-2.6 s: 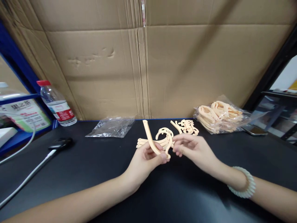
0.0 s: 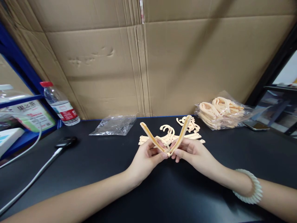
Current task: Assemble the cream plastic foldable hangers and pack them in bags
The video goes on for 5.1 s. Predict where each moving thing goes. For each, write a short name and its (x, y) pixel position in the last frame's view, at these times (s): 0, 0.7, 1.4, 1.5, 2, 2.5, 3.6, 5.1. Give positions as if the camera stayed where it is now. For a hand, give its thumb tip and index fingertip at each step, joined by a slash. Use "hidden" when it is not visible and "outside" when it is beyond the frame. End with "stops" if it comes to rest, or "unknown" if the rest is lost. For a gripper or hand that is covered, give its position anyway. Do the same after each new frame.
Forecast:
cream plastic foldable hanger: (165, 151) (165, 151) (166, 151) (166, 151) (165, 150) (170, 141) (174, 147) (170, 128)
cream plastic hanger arm: (182, 135) (182, 134) (182, 135) (183, 134) (184, 134) (190, 141) hidden hidden
left hand: (172, 154)/(164, 148) (171, 154)/(162, 148) (169, 154)/(162, 149) (169, 154)/(162, 149) (169, 153)/(163, 149) (156, 136)/(150, 136) (169, 166)/(170, 144) (172, 164)/(175, 147)
right hand: (171, 152)/(170, 150) (170, 155)/(171, 152) (171, 153)/(171, 152) (171, 153)/(171, 152) (169, 152)/(169, 151) (194, 143)/(194, 139) (182, 152)/(178, 136) (182, 132)/(176, 127)

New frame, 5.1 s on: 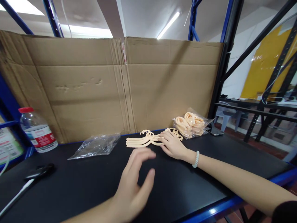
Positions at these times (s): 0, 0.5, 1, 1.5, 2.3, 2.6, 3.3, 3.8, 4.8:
cream plastic foldable hanger: (151, 142) (151, 141) (151, 141) (151, 141) (148, 148) (150, 149) (148, 141) (147, 139) (147, 143)
right hand: (161, 144)/(156, 141) (161, 143)/(158, 142) (163, 140)/(159, 140) (179, 132)/(175, 134) (174, 144)/(175, 145) (174, 144)/(173, 146) (175, 131)/(173, 130) (174, 131)/(172, 132) (171, 142)/(173, 143)

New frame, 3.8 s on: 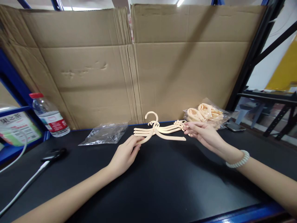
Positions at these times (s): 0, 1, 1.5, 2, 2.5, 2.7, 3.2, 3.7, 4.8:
cream plastic foldable hanger: (155, 131) (155, 134) (155, 136) (155, 138) (156, 136) (155, 136) (154, 131) (153, 132) (155, 145)
cream plastic hanger clip: (184, 126) (190, 127) (189, 128) (188, 128) (188, 128) (189, 128) (188, 127) (190, 131) (193, 148)
left hand: (139, 144)/(145, 141) (140, 145)/(144, 143) (140, 145)/(145, 143) (140, 146)/(146, 143) (140, 145)/(146, 143) (140, 145)/(146, 142) (140, 144)/(146, 140) (139, 143)/(143, 142) (134, 140)/(138, 138)
right hand: (188, 123)/(185, 124) (183, 135)/(185, 136) (184, 137)/(186, 136) (183, 137)/(186, 137) (182, 138)/(186, 137) (182, 138)/(187, 136) (181, 134)/(181, 132) (191, 124)/(189, 124) (195, 126)/(196, 128)

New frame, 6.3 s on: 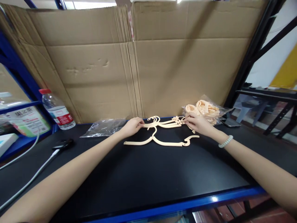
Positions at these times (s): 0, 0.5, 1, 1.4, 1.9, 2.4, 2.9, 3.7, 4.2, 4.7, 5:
cream plastic foldable hanger: (157, 124) (155, 118) (153, 124) (151, 125) (151, 126) (152, 127) (152, 128) (150, 123) (151, 130) (150, 145) (151, 146)
cream plastic hanger clip: (186, 120) (190, 114) (181, 122) (183, 119) (185, 121) (184, 122) (183, 122) (185, 119) (190, 120) (189, 139) (189, 143)
left hand: (143, 124)/(144, 126) (137, 122)/(138, 123) (134, 133)/(139, 132) (134, 133)/(137, 133) (135, 133)/(137, 132) (135, 134)/(138, 133) (135, 134)/(138, 134) (135, 133)/(139, 131) (130, 138)/(131, 141) (126, 146)/(126, 151) (130, 145)/(129, 149)
right hand: (186, 122)/(182, 124) (189, 114)/(189, 115) (181, 121)/(181, 123) (178, 127)/(179, 124) (179, 127)/(180, 129) (179, 130)/(182, 131) (178, 129)/(181, 131) (178, 126)/(179, 125) (187, 122)/(186, 121) (190, 140)/(190, 139) (190, 144)/(189, 143)

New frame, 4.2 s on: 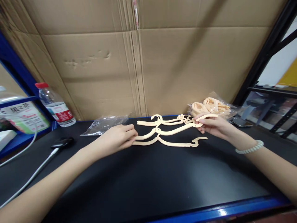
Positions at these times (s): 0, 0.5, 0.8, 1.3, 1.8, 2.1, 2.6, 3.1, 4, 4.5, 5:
cream plastic foldable hanger: (158, 138) (158, 138) (158, 138) (162, 136) stops
cream plastic foldable hanger: (157, 129) (156, 145) (157, 147) (160, 138) stops
cream plastic hanger clip: (201, 119) (199, 140) (197, 144) (197, 137) (198, 137) (198, 138) (199, 138) (202, 138) stops
cream plastic hanger clip: hidden hidden hidden hidden hidden hidden hidden hidden (193, 120) (199, 112) (196, 114)
left hand: (134, 138)/(135, 140) (130, 146)/(131, 151) (135, 145)/(134, 150) (140, 141)/(142, 143) (140, 144)/(144, 142) (140, 143)/(144, 142) (140, 142)/(144, 138) (138, 136)/(141, 134) (139, 134)/(141, 132) (144, 126)/(147, 124) (146, 124)/(148, 125)
right hand: (199, 121)/(196, 120) (201, 141)/(199, 140) (200, 146)/(199, 144) (197, 138)/(198, 138) (200, 138)/(195, 135) (196, 143)/(198, 139) (194, 133)/(195, 133) (204, 124)/(198, 127) (193, 121)/(191, 123) (198, 110)/(198, 112) (200, 109)/(199, 112)

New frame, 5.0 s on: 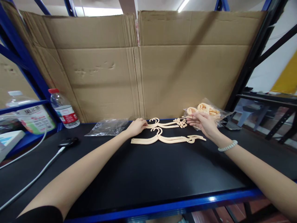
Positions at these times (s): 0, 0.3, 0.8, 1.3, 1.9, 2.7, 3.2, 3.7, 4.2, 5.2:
cream plastic foldable hanger: (156, 125) (157, 120) (154, 126) (155, 128) (156, 131) (155, 127) (151, 124) (153, 127) (156, 140) (157, 139)
cream plastic hanger clip: (188, 117) (188, 110) (190, 121) (187, 124) (185, 125) (186, 127) (185, 124) (191, 122) (192, 140) (190, 136)
left hand: (145, 127)/(147, 127) (143, 124)/(145, 124) (139, 133)/(144, 133) (140, 134)/(145, 134) (140, 135)/(145, 135) (140, 135)/(145, 134) (141, 136)/(143, 134) (142, 138)/(142, 138) (141, 149)/(142, 148) (141, 143)/(143, 141)
right hand: (191, 113)/(191, 116) (187, 119)/(191, 119) (181, 128)/(183, 126) (181, 131)/(181, 132) (179, 134)/(183, 134) (176, 133)/(182, 132) (178, 128)/(178, 128) (189, 121)/(187, 122) (192, 141)/(191, 141) (188, 129)/(185, 129)

